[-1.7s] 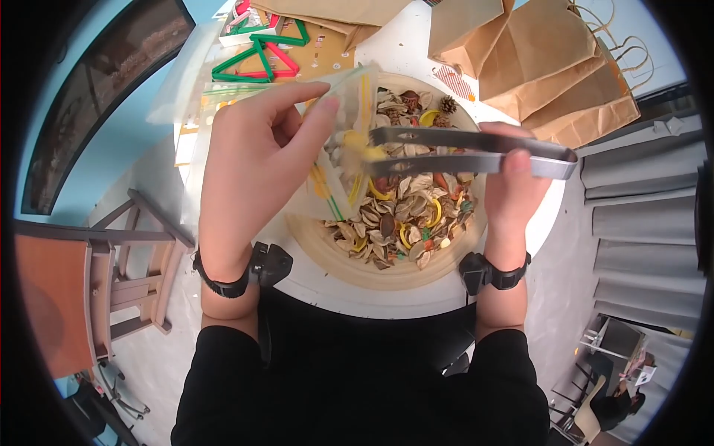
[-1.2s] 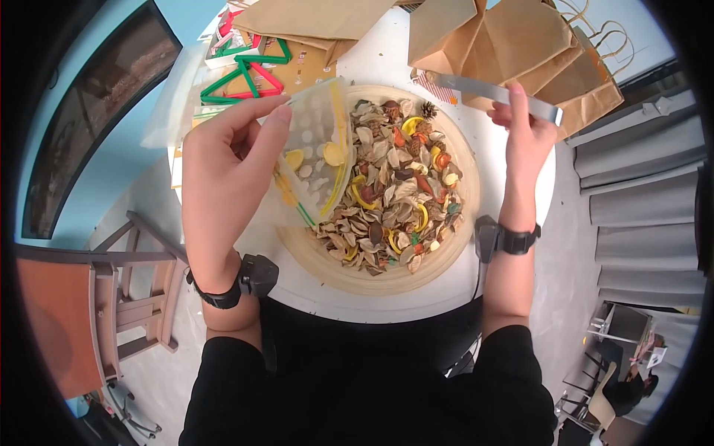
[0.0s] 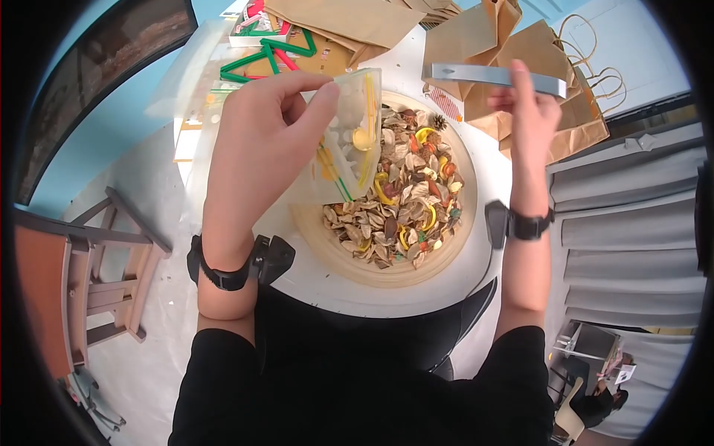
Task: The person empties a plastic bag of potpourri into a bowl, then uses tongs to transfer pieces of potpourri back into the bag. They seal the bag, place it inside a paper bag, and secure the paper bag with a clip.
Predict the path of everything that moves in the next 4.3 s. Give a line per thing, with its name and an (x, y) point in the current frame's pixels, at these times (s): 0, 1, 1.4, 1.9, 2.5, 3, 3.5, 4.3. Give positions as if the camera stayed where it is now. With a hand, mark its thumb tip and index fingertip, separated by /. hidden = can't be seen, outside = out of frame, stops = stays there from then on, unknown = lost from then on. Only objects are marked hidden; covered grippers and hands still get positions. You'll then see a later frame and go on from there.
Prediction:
clear plastic zip bag: (340, 139) (339, 134) (283, 116) (291, 122) (317, 126) (335, 133) (360, 143) (360, 142)
metal tongs: (496, 76) (495, 87) (429, 54) (403, 49) (468, 30) (502, 131) (518, 142) (498, 148)
round yellow-orange potpourri piece: (361, 139) (359, 137) (324, 117) (326, 121) (343, 130) (359, 136) (382, 146) (388, 148)
left hand: (330, 92)/(322, 94) (319, 89)/(310, 92) (224, 67)/(227, 71) (243, 71)/(244, 76) (281, 75)/(275, 82) (314, 83)/(304, 89) (355, 97)/(342, 103) (355, 95)/(341, 95)
right hand: (516, 66)/(498, 79) (545, 64)/(507, 64) (430, 40)/(440, 64) (401, 31)/(419, 58) (499, 3)/(473, 23) (515, 120)/(507, 123) (537, 136)/(519, 129) (493, 142)/(493, 143)

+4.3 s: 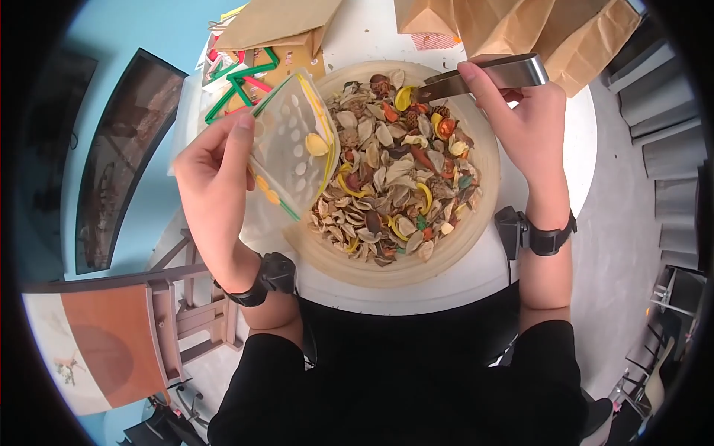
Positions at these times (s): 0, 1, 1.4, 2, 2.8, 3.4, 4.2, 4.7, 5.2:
clear plastic zip bag: (288, 151) (247, 146) (144, 223) (288, 167) stops
metal tongs: (482, 78) (506, 86) (513, 84) (496, 88) (472, 88) (473, 103) (470, 106) (501, 90) (425, 109)
round yellow-orange potpourri piece: (317, 144) (271, 139) hidden hidden (371, 161) stops
left hand: (246, 117)/(252, 116) (188, 132)/(198, 121) (94, 263)/(77, 238) (256, 135)/(256, 117) (259, 125)/(262, 107) (257, 126)/(260, 107) (254, 124)/(260, 108) (257, 125)/(264, 109) (263, 122)/(269, 109)
right hand: (465, 73)/(476, 73) (514, 52)/(513, 71) (518, 53)/(518, 71) (504, 56)/(492, 65) (469, 67)/(470, 81) (507, 71)/(480, 72) (507, 70)/(481, 70) (497, 58)/(504, 74) (466, 98)/(443, 80)

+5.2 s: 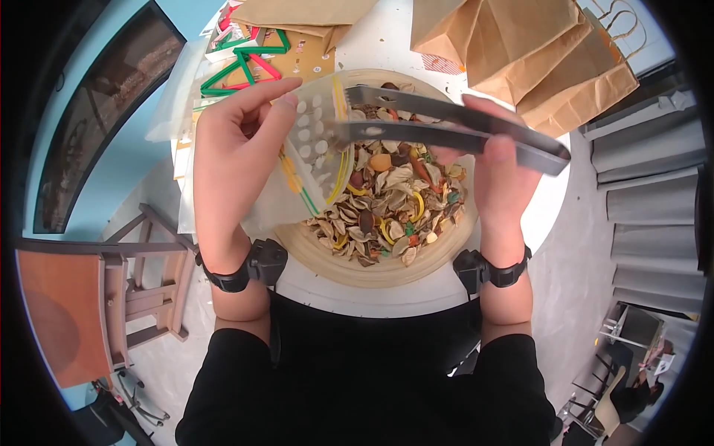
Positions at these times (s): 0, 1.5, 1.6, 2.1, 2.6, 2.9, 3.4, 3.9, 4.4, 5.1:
metal tongs: (452, 126) (484, 118) (482, 109) (478, 114) (495, 116) (478, 113) (460, 122) (461, 112) (470, 98) (471, 116)
dark brown potpourri pod: hidden hidden hidden (403, 123) (298, 138) (295, 139) (294, 138) hidden hidden hidden
right hand: (493, 125)/(471, 105) (514, 104)/(492, 101) (499, 93)/(489, 97) (490, 96)/(481, 103) (520, 97)/(503, 100) (486, 96)/(479, 104) (514, 111)/(479, 97) (466, 100)/(460, 103) (510, 94)/(480, 88) (480, 95)/(470, 112)

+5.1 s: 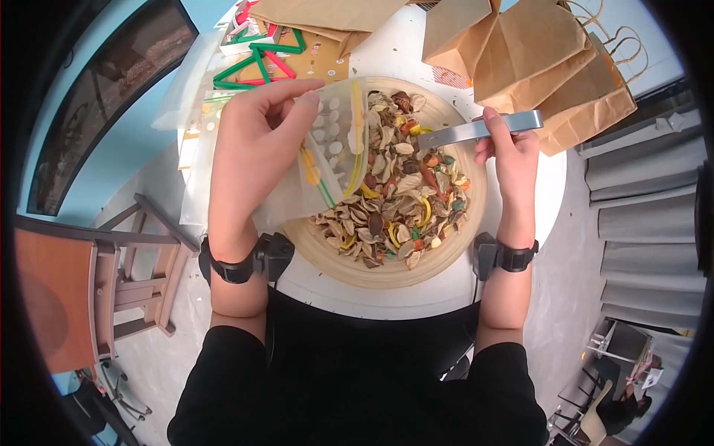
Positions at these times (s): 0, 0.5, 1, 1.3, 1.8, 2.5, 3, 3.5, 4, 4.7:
clear plastic zip bag: (324, 148) (325, 148) (325, 148) (324, 148) (324, 148) (251, 126) (203, 134) (298, 144) stops
metal tongs: (480, 129) (467, 133) (478, 132) (477, 129) (486, 121) (436, 151) (503, 135) (474, 130) (440, 138) (486, 119)
small pine cone: hidden hidden hidden hidden hidden (238, 195) (212, 188) hidden hidden hidden
orange potpourri pod: hidden hidden (428, 161) (424, 158) (365, 156) (261, 160) (225, 156) hidden hidden hidden
left hand: (312, 99)/(316, 89) (315, 98)/(318, 88) (313, 98)/(318, 89) (312, 98)/(316, 89) (316, 99)/(319, 88) (180, 90)/(187, 66) (104, 128)/(103, 103) (279, 94)/(281, 84) (293, 98)/(293, 90) (285, 97)/(288, 87)
right hand: (490, 111)/(478, 126) (511, 124)/(480, 113) (492, 109)/(489, 137) (490, 108)/(486, 141) (515, 110)/(496, 139) (433, 168)/(434, 134) (520, 120)/(510, 124) (482, 118)/(477, 128) (480, 143)/(460, 122) (507, 112)/(493, 114)

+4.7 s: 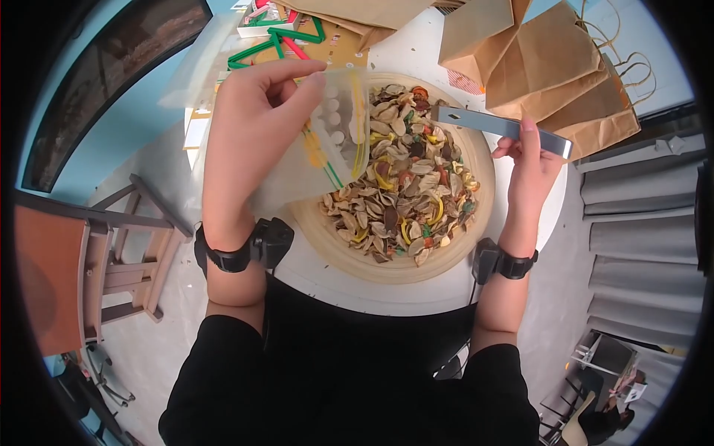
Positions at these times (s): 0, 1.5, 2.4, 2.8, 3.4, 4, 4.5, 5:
metal tongs: (502, 127) (467, 141) (494, 146) (494, 142) (502, 130) (488, 131) (504, 129) (489, 133)
right hand: (524, 122)/(508, 123) (476, 139)/(477, 131) (509, 132)/(501, 140) (512, 128)/(502, 135) (527, 120)/(511, 132) (508, 119)/(493, 130) (533, 123)/(517, 126) (504, 122)/(492, 126)

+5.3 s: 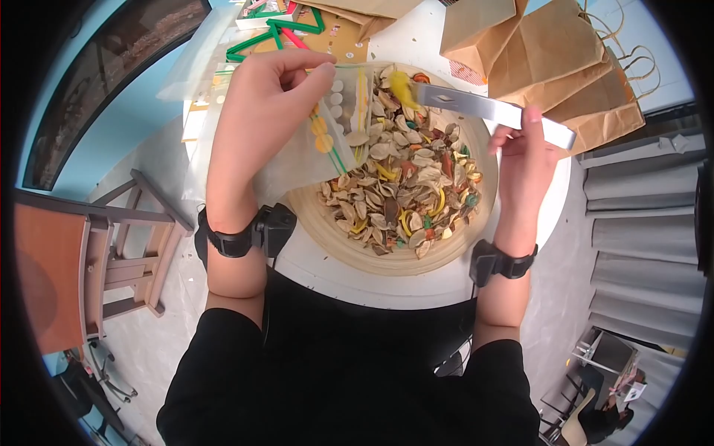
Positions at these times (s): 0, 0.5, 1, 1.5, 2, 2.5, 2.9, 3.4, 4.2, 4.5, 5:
clear plastic zip bag: (330, 125) (328, 124) (325, 123) (305, 116) (330, 130) stops
metal tongs: (493, 111) (478, 110) (484, 114) (498, 163) (484, 155) (480, 165) (480, 163) (487, 140) (484, 138) (483, 138) (466, 143)
green potpourri piece: hidden hidden (403, 114) (315, 112) hidden hidden hidden hidden hidden hidden hidden
left hand: (328, 71)/(327, 69) (323, 68)/(323, 66) (322, 68)/(322, 67) (287, 59)/(290, 62) (329, 74)/(328, 73) (335, 74)/(333, 75) stops
right hand: (529, 109)/(511, 113) (499, 105)/(486, 111) (509, 109)/(492, 114) (520, 155)/(510, 144) (487, 161)/(490, 147) (476, 173)/(480, 150) (475, 163)/(478, 153) (506, 138)/(504, 124) (489, 140)/(493, 137) (484, 141)/(487, 132) (486, 156)/(489, 125)

